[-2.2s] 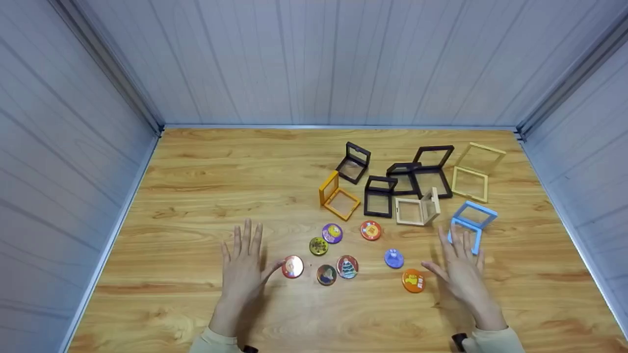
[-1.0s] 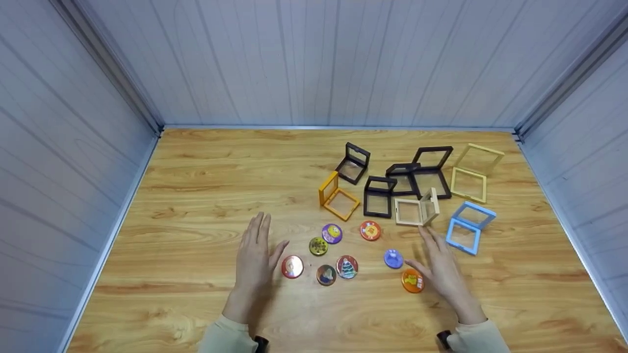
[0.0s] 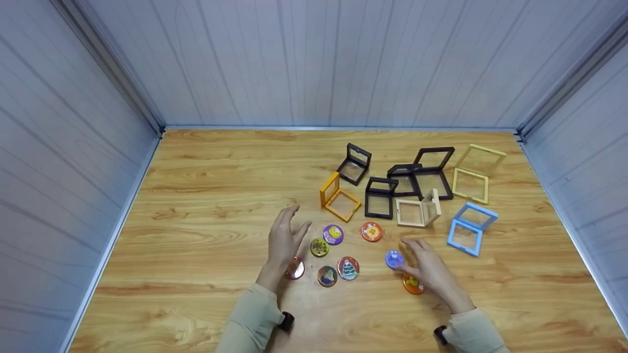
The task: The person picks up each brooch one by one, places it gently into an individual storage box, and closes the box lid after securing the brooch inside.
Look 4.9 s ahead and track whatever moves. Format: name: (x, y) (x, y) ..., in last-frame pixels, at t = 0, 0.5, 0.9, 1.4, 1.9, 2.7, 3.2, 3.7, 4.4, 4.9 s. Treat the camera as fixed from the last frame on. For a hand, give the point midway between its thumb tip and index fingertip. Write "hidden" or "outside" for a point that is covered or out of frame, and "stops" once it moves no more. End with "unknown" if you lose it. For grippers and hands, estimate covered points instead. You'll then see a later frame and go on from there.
orange hinged display box: (339, 199) (339, 199) (339, 199) (339, 198) (339, 199) (335, 199) (329, 202) (324, 203) (319, 203) (318, 202)
small lavender-blue round brooch: (394, 260) (394, 260) (394, 260) (393, 260) (394, 260) (386, 258) (372, 249) (357, 231) (338, 212) (331, 206)
left hand: (301, 212) (312, 202) (318, 193) (321, 188) (322, 188) (317, 189) (311, 190) (306, 192) (302, 192) (301, 193)
right hand: (395, 251) (392, 254) (390, 256) (388, 259) (387, 260) (379, 256) (367, 247) (352, 231) (333, 211) (326, 205)

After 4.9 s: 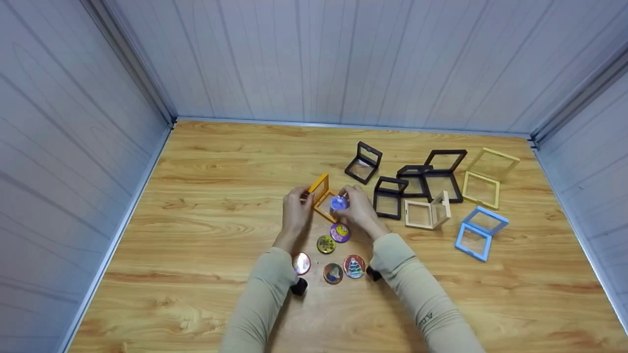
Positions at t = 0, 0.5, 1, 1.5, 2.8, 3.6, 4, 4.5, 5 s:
left hand: (310, 189) (310, 188) (310, 189) (310, 189) (310, 190) (314, 192) (320, 197) (330, 207) (332, 213)

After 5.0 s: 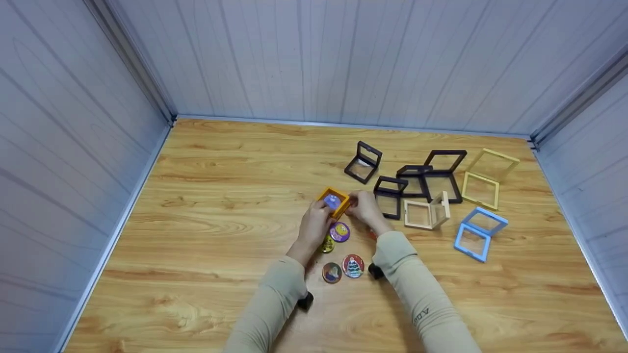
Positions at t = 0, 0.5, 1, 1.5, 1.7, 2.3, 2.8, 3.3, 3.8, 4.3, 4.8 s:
orange hinged display box: (334, 203) (333, 203) (334, 202) (333, 202) (330, 202) (322, 200) (315, 200) (307, 199) (296, 199) (283, 198) (270, 196)
small lavender-blue round brooch: (332, 202) (332, 202) (332, 202) (333, 201) (330, 201) (322, 199) (315, 199) (307, 198) (297, 198) (283, 197) (269, 195)
small black hinged display box: (363, 163) (363, 163) (363, 163) (363, 163) (363, 163) (363, 163) (363, 163) (363, 163) (363, 163) (357, 166) (354, 173)
left hand: (332, 213) (331, 213) (333, 218) (331, 213) (328, 212) (315, 208) unknown
right hand: (343, 204) (342, 203) (341, 204) (346, 193) (348, 182) (368, 156) (373, 149) (373, 149) (372, 153) (367, 156) (364, 162)

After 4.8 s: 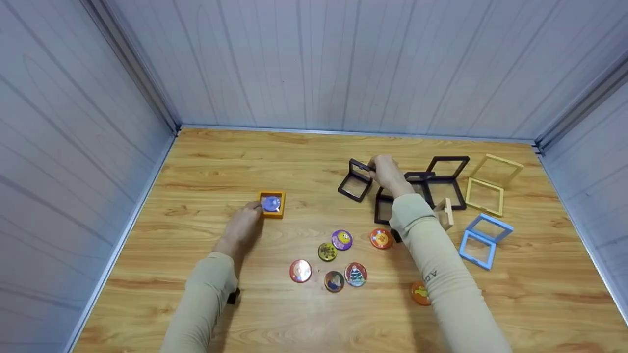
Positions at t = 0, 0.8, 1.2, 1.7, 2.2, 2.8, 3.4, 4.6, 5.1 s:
orange hinged display box: (272, 204) (261, 196) (258, 192) stops
small lavender-blue round brooch: (271, 203) (260, 195) (258, 191) stops
small black hinged display box: (356, 180) (348, 194) (347, 201) (349, 210) stops
left hand: (260, 210) (249, 202) (247, 199) (245, 199) (244, 195) (268, 199) (318, 222) (343, 237) (342, 236)
right hand: (365, 169) (357, 182) (356, 189) (358, 197) stops

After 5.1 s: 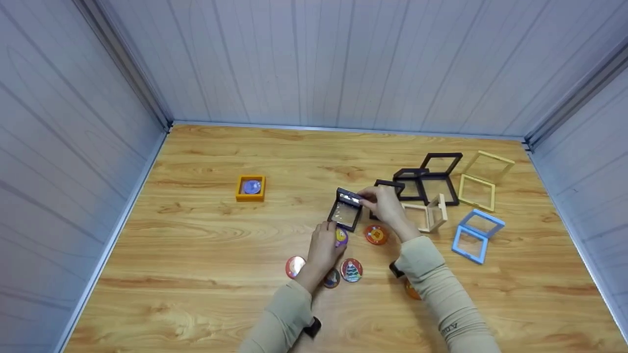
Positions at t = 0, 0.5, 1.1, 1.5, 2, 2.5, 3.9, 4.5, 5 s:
purple round brooch with yellow figure: (339, 237) (340, 225) (343, 215) stops
left hand: (338, 232) (338, 222) (342, 211) (344, 209) (344, 210) (341, 212) (331, 220) stops

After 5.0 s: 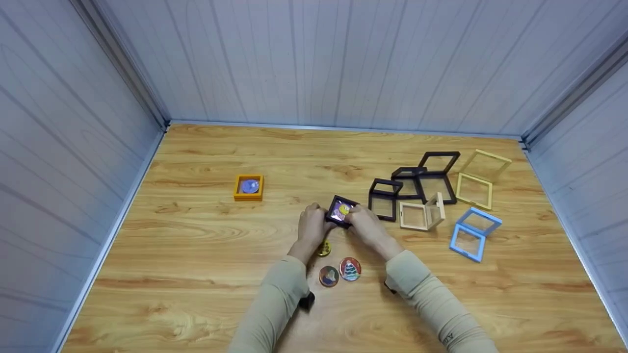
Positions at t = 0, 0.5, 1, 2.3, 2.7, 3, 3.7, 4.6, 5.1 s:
small black hinged display box: (341, 212) (342, 212) (343, 211) (339, 212) (329, 209) (323, 206) (308, 197) (290, 187) (288, 185)
purple round brooch with yellow figure: (342, 211) (343, 211) (344, 210) (339, 211) (330, 208) (324, 205) (308, 196) (291, 185) (289, 184)
black hinged frame display box: (384, 199) (384, 199) (384, 199) (383, 200) (382, 200) (379, 202) (371, 205) (363, 210) (358, 212)
red-orange round cartoon brooch: (374, 234) (374, 234) (374, 234) (374, 234) (374, 234) (374, 234) (374, 236) (369, 243) (369, 247)
left hand: (329, 219) (329, 216) (330, 214) (330, 217) (320, 214) (313, 211) (298, 200) (283, 192) (280, 190)
right hand: (347, 224) (346, 224) (348, 218) (390, 180) (389, 182) (386, 183) (379, 186) (371, 193) (366, 195)

